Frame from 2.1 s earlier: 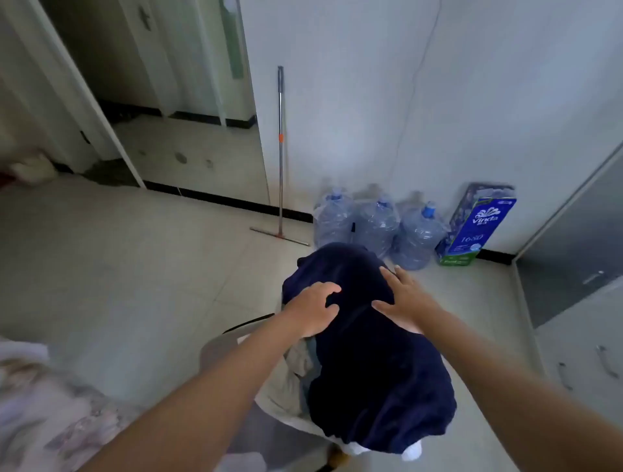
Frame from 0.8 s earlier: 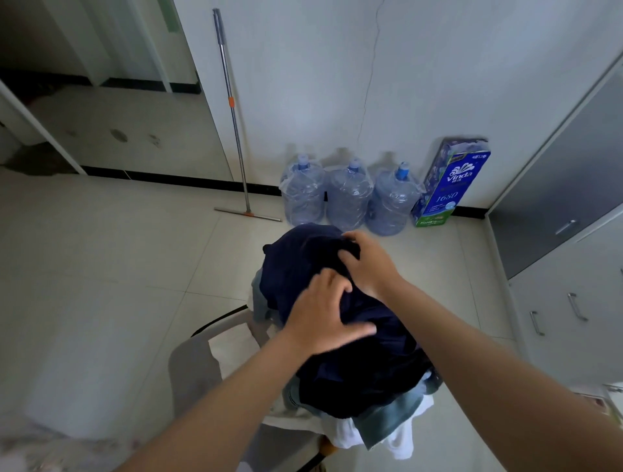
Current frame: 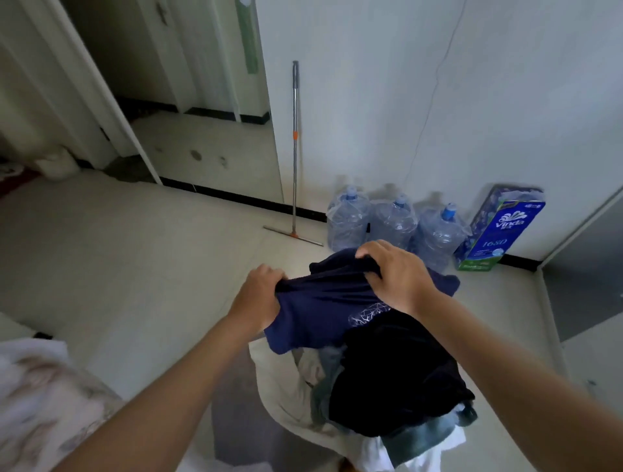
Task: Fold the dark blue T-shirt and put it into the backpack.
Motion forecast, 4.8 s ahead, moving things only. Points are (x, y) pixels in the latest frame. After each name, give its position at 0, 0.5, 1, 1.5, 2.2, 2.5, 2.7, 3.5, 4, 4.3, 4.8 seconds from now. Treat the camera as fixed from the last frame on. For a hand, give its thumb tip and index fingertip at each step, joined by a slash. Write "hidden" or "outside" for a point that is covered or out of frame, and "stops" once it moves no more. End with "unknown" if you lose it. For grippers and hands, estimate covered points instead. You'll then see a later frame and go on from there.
dark blue T-shirt with white tree print: (336, 300) outside hidden hidden outside outside outside outside outside outside outside
left hand: (274, 290)/(288, 285) outside unknown
right hand: (367, 268)/(360, 255) (117, 241)/(112, 232) unknown

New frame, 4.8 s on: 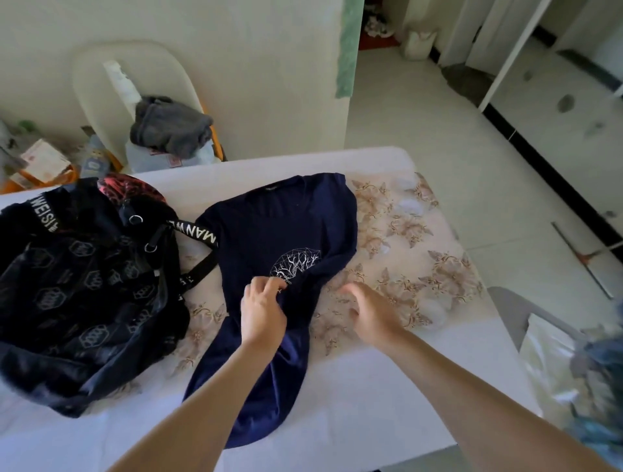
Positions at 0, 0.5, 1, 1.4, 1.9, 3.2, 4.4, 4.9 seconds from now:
dark blue T-shirt with white tree print: (282, 282) (271, 279) (303, 306) (312, 287) (309, 271) (310, 268) (317, 271) (316, 267)
left hand: (269, 304)/(284, 285) (267, 296)/(277, 291) (347, 336)/(358, 330) (337, 267)/(338, 239) (342, 207)/(352, 192) (322, 178)/(341, 168) (192, 263)/(188, 249) (226, 239)/(218, 222)
right hand: (354, 309)/(341, 289) (307, 295)/(302, 289) (394, 319)/(391, 331) (377, 256)/(361, 237) (364, 225)/(365, 224) (345, 202)/(349, 205) (244, 243)/(238, 233) (249, 218)/(241, 216)

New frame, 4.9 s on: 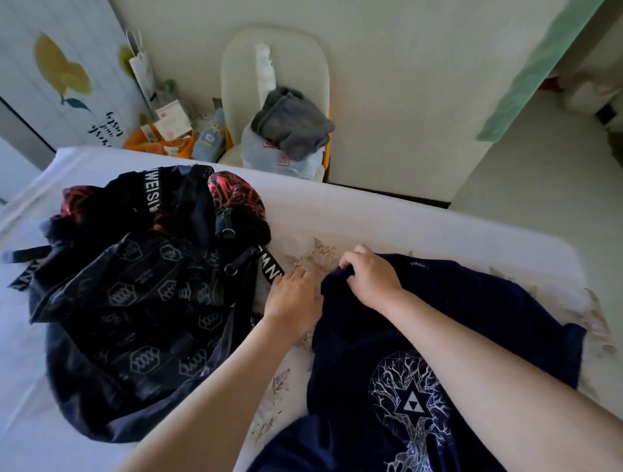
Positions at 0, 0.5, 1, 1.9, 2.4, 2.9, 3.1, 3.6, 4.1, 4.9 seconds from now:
dark blue T-shirt with white tree print: (419, 380) (427, 389) (421, 390) (403, 370) (391, 405) (383, 428) (391, 420) outside outside (424, 354)
left hand: (319, 291)/(315, 265) (373, 342)/(374, 337) (330, 265)/(320, 256) (345, 314)/(348, 291) (295, 427)/(305, 404) outside outside outside outside (429, 443)/(428, 383)
right hand: (351, 273)/(343, 268) (413, 326)/(400, 305) (394, 283)/(388, 261) (411, 330)/(416, 295) (357, 420)/(375, 371) outside outside outside outside (531, 425)/(531, 429)

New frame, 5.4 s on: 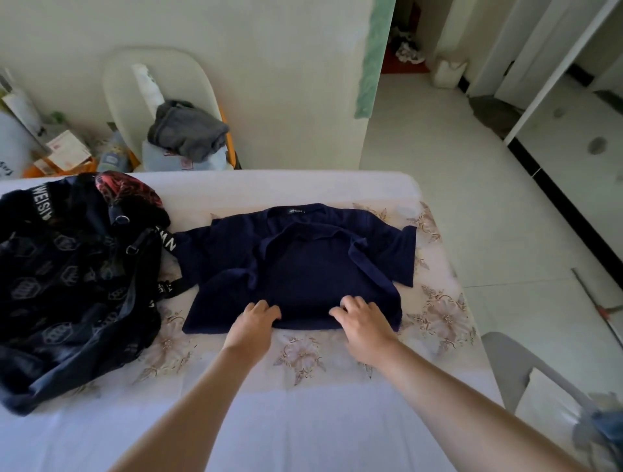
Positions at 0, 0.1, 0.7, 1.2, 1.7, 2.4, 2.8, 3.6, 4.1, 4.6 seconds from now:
dark blue T-shirt with white tree print: (297, 271) (295, 279) (309, 318) (306, 306) (302, 307) (308, 298) (301, 308) (298, 310) (303, 310) (316, 302)
left hand: (260, 325)/(278, 313) (257, 336)/(276, 332) (284, 299)/(290, 274) (255, 246)/(263, 230) (230, 301)/(240, 280) (201, 329)/(186, 319) (200, 351)/(198, 321) (349, 339)/(348, 328) (414, 288)/(412, 277) (434, 276)/(447, 283)
right hand: (352, 333)/(335, 314) (356, 331)/(341, 322) (355, 285)/(374, 283) (376, 247)/(374, 225) (310, 286)/(303, 255) (290, 321)/(281, 292) (318, 328)/(320, 300) (423, 343)/(424, 327) (435, 331)/(428, 331) (432, 317)/(458, 297)

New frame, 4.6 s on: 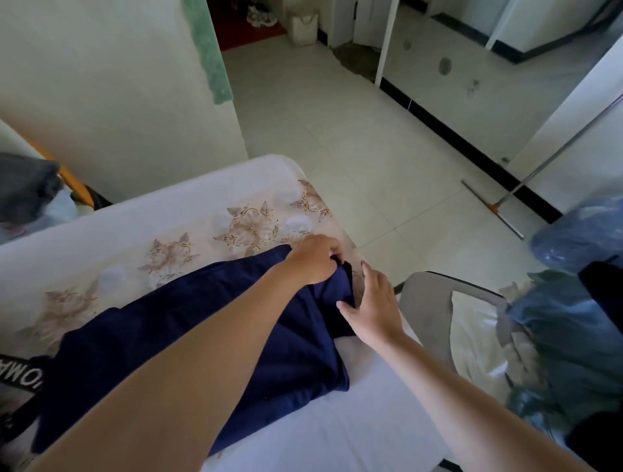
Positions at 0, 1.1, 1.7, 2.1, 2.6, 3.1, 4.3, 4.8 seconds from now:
dark blue T-shirt with white tree print: (209, 350) (191, 359) (156, 392) (154, 390) (158, 384) (203, 398) (204, 418) (205, 438)
left hand: (327, 262)/(341, 265) (288, 291)/(315, 280) (161, 328)/(196, 310) (209, 358)/(199, 319) (220, 388)/(196, 339) (245, 423)/(223, 375) outside outside
right hand: (341, 305)/(359, 271) (306, 320)/(318, 306) (200, 373)/(198, 364) (226, 352)/(211, 313) (208, 309)/(207, 274) (265, 396)/(244, 357) (84, 444)/(51, 466) (122, 391)/(109, 409)

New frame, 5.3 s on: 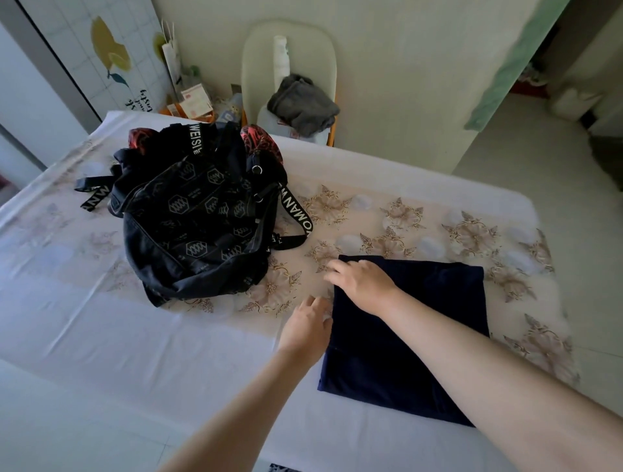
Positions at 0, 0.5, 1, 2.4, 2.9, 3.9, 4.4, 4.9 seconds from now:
dark blue T-shirt with white tree print: (404, 336) (420, 341) (456, 346) (450, 339) (470, 359) (461, 343) (472, 351) (452, 343)
left hand: (328, 314)/(329, 310) (364, 323)/(358, 319) (440, 344)/(451, 338) (442, 432)/(441, 365) (438, 343)/(441, 333) (436, 376)/(453, 345) (440, 334)/(468, 317) (440, 358)/(444, 314)
right hand: (351, 280)/(329, 275) (403, 283)/(389, 285) (503, 354)/(483, 322) (479, 415)/(459, 366) (500, 376)/(491, 362) (481, 402)/(478, 361) (497, 354)/(505, 336) (472, 348)/(476, 320)

